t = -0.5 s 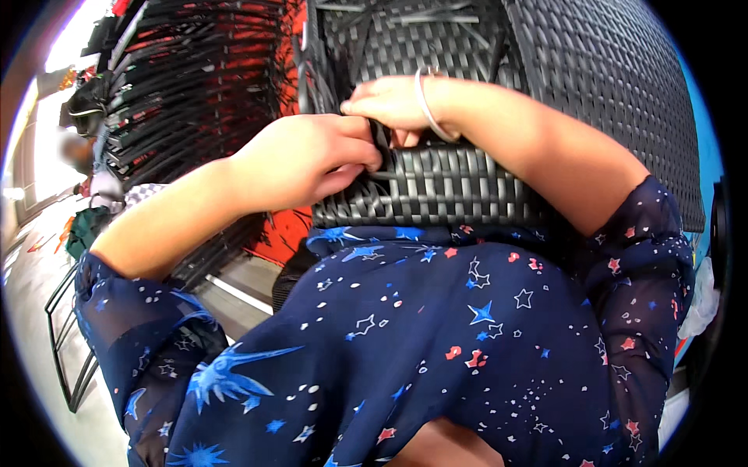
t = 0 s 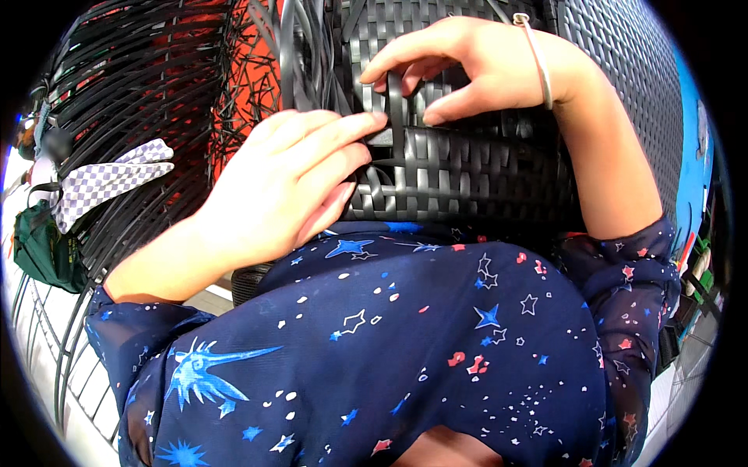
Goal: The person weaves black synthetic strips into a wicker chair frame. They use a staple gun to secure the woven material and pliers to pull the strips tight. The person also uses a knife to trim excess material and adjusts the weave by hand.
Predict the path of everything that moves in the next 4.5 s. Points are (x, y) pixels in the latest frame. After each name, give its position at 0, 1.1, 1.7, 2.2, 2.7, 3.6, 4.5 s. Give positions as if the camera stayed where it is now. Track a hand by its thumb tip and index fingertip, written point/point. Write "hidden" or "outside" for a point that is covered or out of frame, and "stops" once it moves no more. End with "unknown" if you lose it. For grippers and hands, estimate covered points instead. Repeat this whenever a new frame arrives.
black synthetic wicker strip: (396, 111) (415, 112) (387, 119) (375, 110) (362, 107) (364, 101) (357, 106)
left hand: (338, 184)/(361, 154) (367, 198)/(399, 158) (338, 183)/(388, 157) (354, 171)/(376, 135) (370, 182)/(379, 143) (356, 134)/(366, 113) (352, 196)/(352, 146)
right hand: (421, 111)/(368, 71) (402, 93)/(398, 115) (393, 123)/(395, 127) (368, 115)/(368, 117) (358, 99)/(357, 103) (346, 100)/(349, 107) (340, 118)/(344, 110)

